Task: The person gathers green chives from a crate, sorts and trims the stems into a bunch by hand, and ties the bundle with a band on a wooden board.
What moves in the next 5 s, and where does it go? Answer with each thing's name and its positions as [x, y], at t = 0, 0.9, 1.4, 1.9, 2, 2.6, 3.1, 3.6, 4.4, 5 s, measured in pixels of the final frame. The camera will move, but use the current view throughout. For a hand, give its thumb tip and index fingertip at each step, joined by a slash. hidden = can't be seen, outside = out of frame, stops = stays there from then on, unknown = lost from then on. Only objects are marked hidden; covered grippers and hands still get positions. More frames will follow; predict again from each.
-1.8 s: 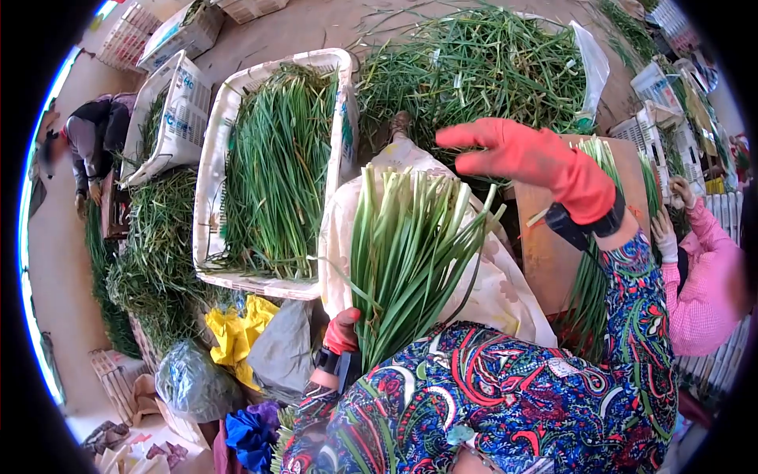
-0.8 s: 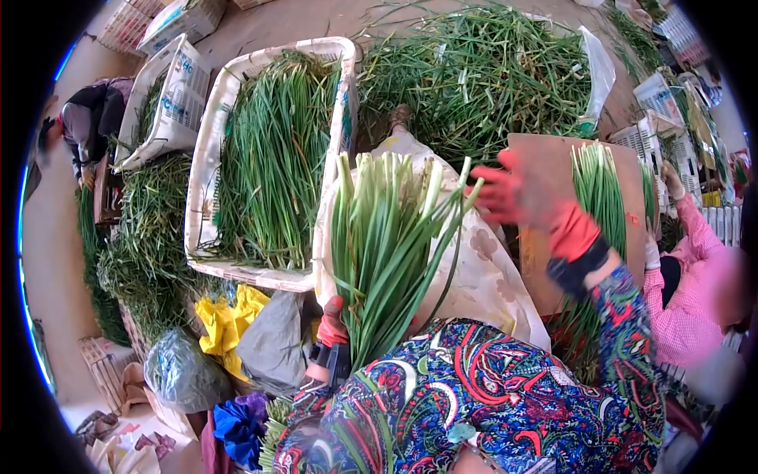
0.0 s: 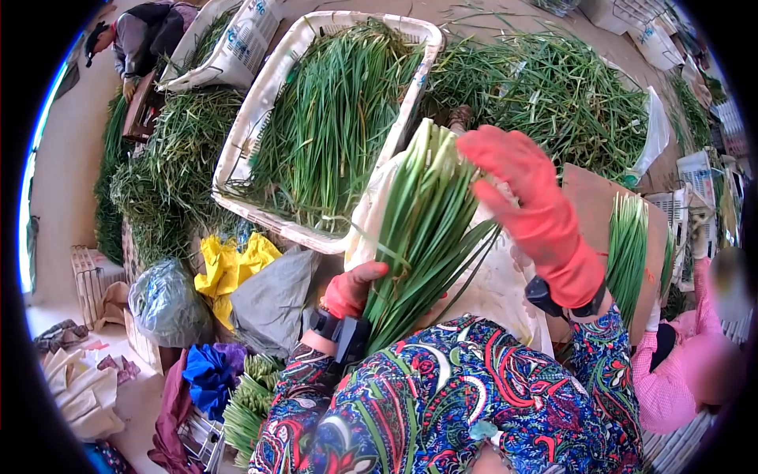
bunch of trimmed green chives: [424, 231] [441, 233] [427, 214] [443, 232] [448, 234] [459, 231] [433, 232] [445, 231] stops
left hand: [379, 265]/[403, 254] [387, 257]/[405, 244] [373, 236]/[414, 240] [390, 263]/[411, 250] [401, 271]/[423, 254] [420, 293]/[432, 266] [386, 277]/[404, 264] [391, 282]/[403, 268] [381, 279]/[401, 260] [387, 282]/[410, 260]
right hand: [488, 179]/[471, 142] [549, 115]/[542, 98] [414, 305]/[415, 322] [491, 173]/[487, 155] [475, 179]/[474, 159] [509, 123]/[503, 127] [501, 182]/[506, 144] [491, 197]/[483, 198] [579, 113]/[566, 100] [489, 204]/[480, 191]

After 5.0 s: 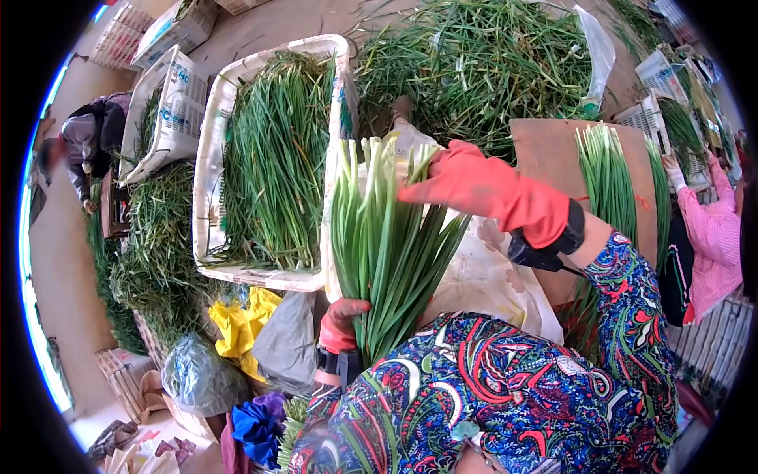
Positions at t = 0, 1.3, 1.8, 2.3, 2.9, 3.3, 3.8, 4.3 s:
bunch of trimmed green chives: [386, 243] [406, 245] [399, 243] [395, 246] [402, 194] [418, 229] [414, 260] [391, 267]
left hand: [356, 308]/[374, 279] [378, 324]/[389, 295] [364, 311]/[403, 282] [360, 312]/[405, 283] [395, 271]/[367, 196] [358, 232]/[359, 193] [362, 287]/[385, 280] [349, 278]/[375, 276]
right hand: [420, 205]/[412, 192] [521, 37]/[519, 28] [486, 136]/[464, 135] [586, 47]/[571, 45] [440, 142]/[390, 151] [453, 148]/[402, 153] [467, 191]/[452, 162] [433, 278]/[422, 269]

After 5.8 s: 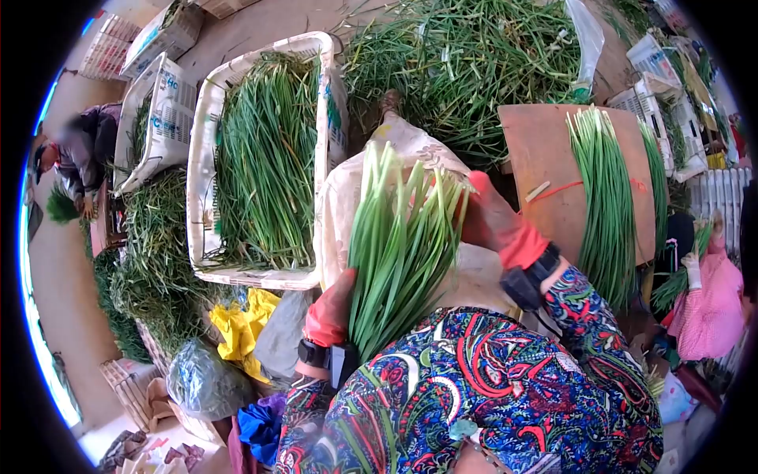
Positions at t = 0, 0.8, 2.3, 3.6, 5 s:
bunch of trimmed green chives: [400, 249] [395, 250] [386, 187] [338, 189] [461, 174]
left hand: [351, 273]/[366, 264] [400, 221]/[389, 192] [351, 247]/[372, 223] [362, 298]/[370, 281] [282, 224]/[263, 158]
right hand: [477, 167]/[424, 178] [379, 144]/[363, 126] [378, 326]/[344, 310] [385, 163]/[384, 173] [455, 96]/[369, 92]

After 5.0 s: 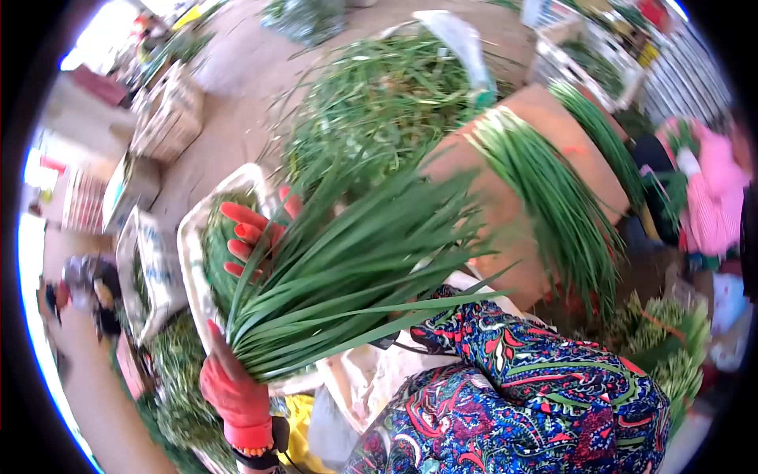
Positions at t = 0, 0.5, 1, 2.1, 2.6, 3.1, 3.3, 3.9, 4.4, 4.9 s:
bunch of trimmed green chives: [355, 267] [557, 219] [566, 190] [560, 203] [523, 204] [522, 170] stops
bunch of untrimmed green chives: hidden hidden hidden hidden hidden hidden hidden [264, 323] [239, 332] [212, 343]
left hand: [245, 350]/[211, 319] [466, 154]/[497, 139] [519, 115]/[547, 118] [552, 147]/[542, 137] [530, 160]/[531, 144] [360, 217]/[354, 192] [266, 335]/[262, 329] [298, 346]/[261, 350] [262, 359]/[259, 353] [218, 355]/[226, 347]
right hand: [311, 219]/[258, 246] [618, 174]/[598, 156] [650, 206]/[626, 187] [654, 235]/[648, 222] [539, 159]/[535, 139] [540, 139]/[520, 132] [548, 133]/[543, 121] [286, 266]/[286, 261] [278, 321]/[289, 324] [284, 317]/[295, 320]

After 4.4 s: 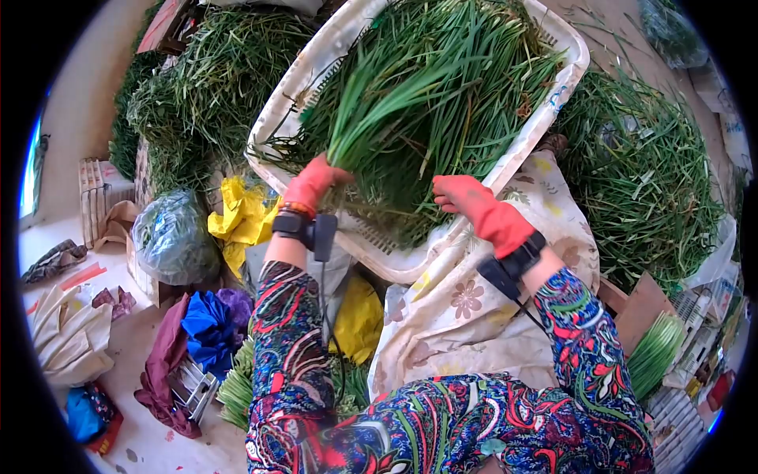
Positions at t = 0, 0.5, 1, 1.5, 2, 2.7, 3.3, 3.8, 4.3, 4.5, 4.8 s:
bunch of untrimmed green chives: [361, 118] [330, 106] [346, 184] [315, 227] [350, 316] [538, 215] [570, 204] [685, 235] [650, 302] [595, 316] [521, 277]
left hand: [352, 180]/[350, 162] [318, 129]/[344, 134] [348, 222]/[370, 223] [310, 292]/[321, 290] [254, 357]/[287, 324] [588, 197]/[574, 167] [588, 200]/[579, 185] [663, 284]/[670, 179] [542, 362]/[552, 338] [460, 353]/[464, 332] [434, 345]/[430, 332]
right hand: [436, 183]/[432, 191] [424, 166]/[425, 180] [397, 231]/[398, 248] [370, 277]/[333, 246] [338, 370]/[302, 334] [584, 166]/[571, 162] [580, 159]/[567, 153] [709, 218]/[695, 186] [689, 325]/[679, 287] [702, 306]/[696, 264] [672, 236]/[670, 221]

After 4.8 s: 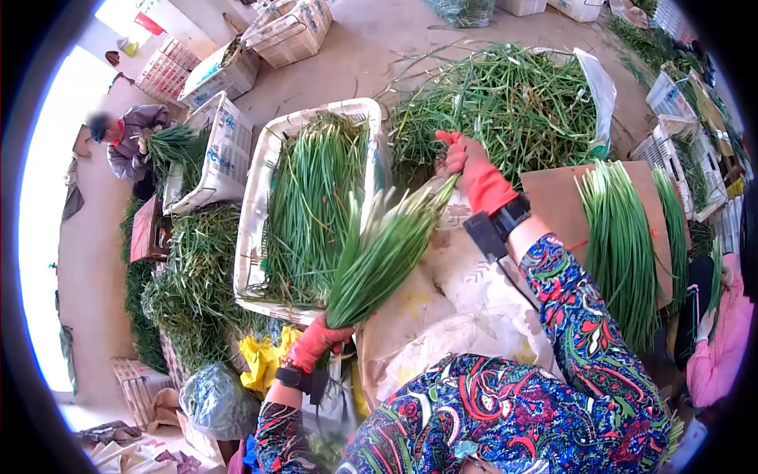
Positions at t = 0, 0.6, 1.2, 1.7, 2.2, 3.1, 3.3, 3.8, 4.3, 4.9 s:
bunch of untrimmed green chives: [379, 258] [371, 262] [377, 263] [373, 265] [372, 270] [374, 269] [375, 265] [370, 272] [374, 270] [349, 245]
left hand: [351, 331]/[348, 327] [357, 325]/[352, 318] [360, 327]/[352, 318] [360, 332]/[353, 322] [361, 335]/[353, 323] [363, 339]/[359, 331] [364, 338]/[360, 331] [363, 337]/[357, 329] [363, 335]/[357, 327] [318, 289]/[316, 269]
right hand: [453, 137]/[438, 133] [419, 211]/[422, 178] [446, 156]/[453, 159] [488, 74]/[481, 67] [403, 242]/[405, 234] [430, 212]/[422, 223] [445, 184]/[433, 189] [404, 245]/[408, 254] [423, 203]/[413, 199] [389, 205]/[384, 203]

